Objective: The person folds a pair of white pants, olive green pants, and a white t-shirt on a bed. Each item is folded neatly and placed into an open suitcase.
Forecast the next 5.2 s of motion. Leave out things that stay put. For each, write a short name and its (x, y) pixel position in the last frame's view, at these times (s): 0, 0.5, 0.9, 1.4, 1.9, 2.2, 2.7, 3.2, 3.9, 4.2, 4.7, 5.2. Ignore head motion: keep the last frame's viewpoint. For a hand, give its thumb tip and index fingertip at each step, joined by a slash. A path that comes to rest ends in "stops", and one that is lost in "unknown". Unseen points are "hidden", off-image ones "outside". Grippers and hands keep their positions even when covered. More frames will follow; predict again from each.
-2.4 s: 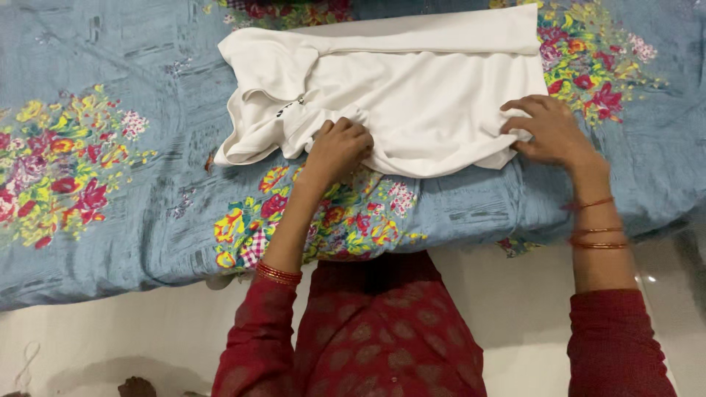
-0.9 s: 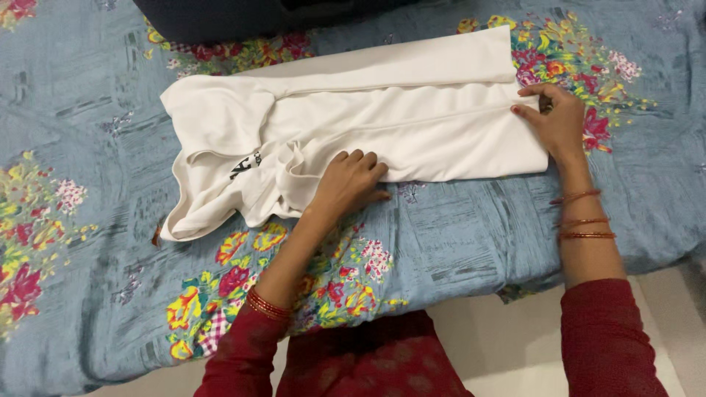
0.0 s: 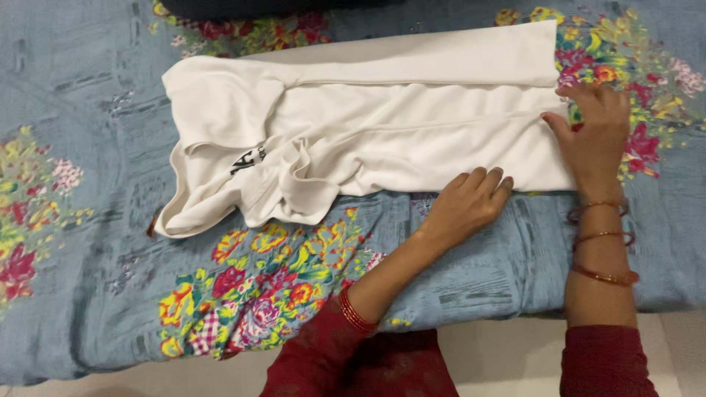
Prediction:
white t-shirt: (373, 127) (352, 138) (338, 137) (311, 134) (321, 132) (318, 131) (307, 134) (314, 134) (316, 133) (327, 140) (320, 150) (326, 156)
left hand: (493, 198)/(504, 179) (314, 232)/(298, 202) (242, 206)/(223, 184) (194, 164)/(157, 153) (222, 204)/(191, 187) (178, 204)/(171, 187) (184, 219)/(167, 196) (175, 184)/(164, 170) (170, 183)/(130, 161) (178, 201)/(149, 196) (166, 231)/(135, 203) (180, 233)/(141, 216)
right hand: (546, 119)/(562, 103) (328, 207)/(310, 185) (285, 180)/(293, 163) (280, 186)/(284, 168) (273, 194)/(272, 179) (279, 200)/(280, 191) (276, 191)/(285, 183) (256, 175)/(266, 156) (278, 142)/(274, 124) (308, 154)/(306, 141) (275, 231)/(266, 222) (376, 192)/(375, 181)

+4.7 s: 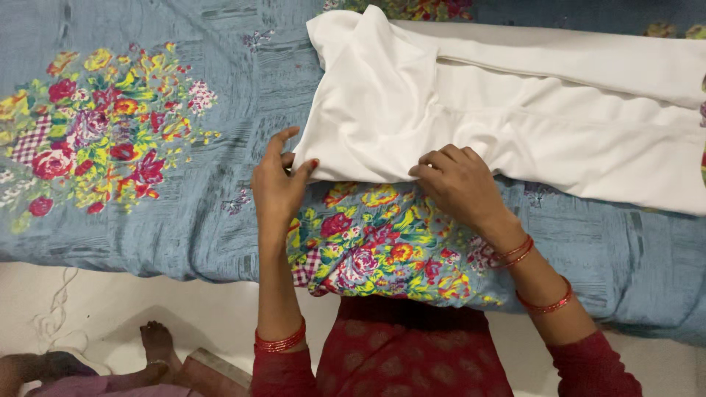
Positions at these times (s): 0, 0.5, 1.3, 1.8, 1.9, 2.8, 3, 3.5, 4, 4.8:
white t-shirt: (502, 110) (514, 117) (510, 113) (513, 112) (515, 112) (519, 110) (514, 107) (511, 106) (514, 106) (523, 118)
left hand: (317, 163)/(294, 131) (336, 167)/(312, 142) (483, 151)/(492, 133) (450, 113)/(442, 104) (453, 112)/(444, 97) (328, 144)/(309, 142) (296, 133)/(286, 143) (402, 121)/(408, 105) (410, 109)/(407, 86) (399, 191)/(400, 186)
right hand: (421, 185)/(415, 174) (540, 166)/(542, 154) (696, 158)/outside outside outside (419, 120)/(427, 103) (419, 118)/(434, 114) (474, 112)/(473, 104) (513, 94)/(518, 87) (631, 203)/(627, 191)

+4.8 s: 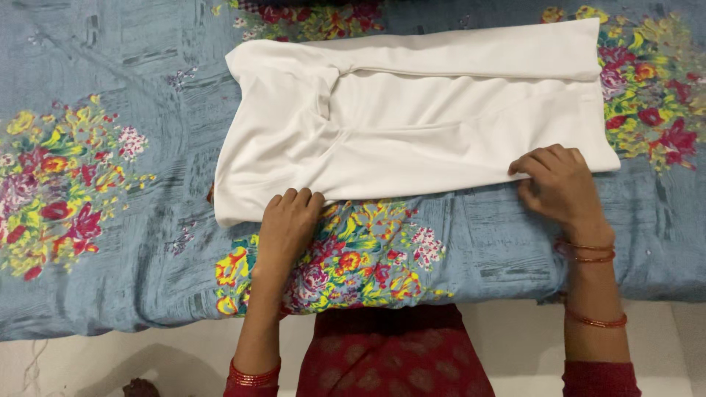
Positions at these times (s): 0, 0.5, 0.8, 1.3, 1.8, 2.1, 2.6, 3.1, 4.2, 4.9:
white t-shirt: (410, 124) (405, 122) (407, 117) (402, 101) (406, 105) (407, 110) (405, 120) (402, 115) (418, 111) (413, 112)
left hand: (314, 210)/(313, 205) (370, 134)/(363, 128) (353, 122)/(351, 116) (434, 170)/(422, 158) (429, 182)/(428, 172) (431, 177)/(423, 168) (433, 190)/(431, 182) (469, 137)/(458, 135) (490, 16)/(477, 15) (529, 142)/(529, 140)
right hand: (523, 182)/(516, 172) (570, 104)/(580, 92) (567, 101)/(594, 90) (584, 105)/(605, 101) (615, 81)/(629, 80) (601, 115)/(626, 124) (604, 116)/(628, 123) (611, 87)/(619, 82) outside (623, 119)/(635, 116)

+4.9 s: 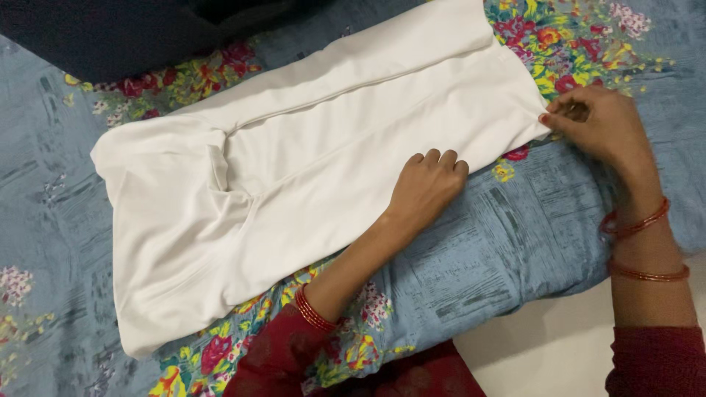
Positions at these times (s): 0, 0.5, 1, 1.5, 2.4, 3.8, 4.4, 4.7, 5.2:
left hand: (449, 177)/(448, 176) (455, 199)/(462, 193) (347, 159)/(346, 152) (140, 197)/(131, 186) (93, 218)/(71, 226) (504, 153)/(495, 122) (323, 161)/(297, 140) (223, 207)/(194, 172) (179, 113)/(148, 82)
right hand: (544, 121)/(556, 113) (564, 142)/(568, 122) (483, 101)/(478, 96) (291, 171)/(289, 155) (180, 164)/(178, 143) (449, 28)/(476, 25) (324, 118)/(321, 103) (213, 214)/(205, 170) (161, 115)/(160, 84)

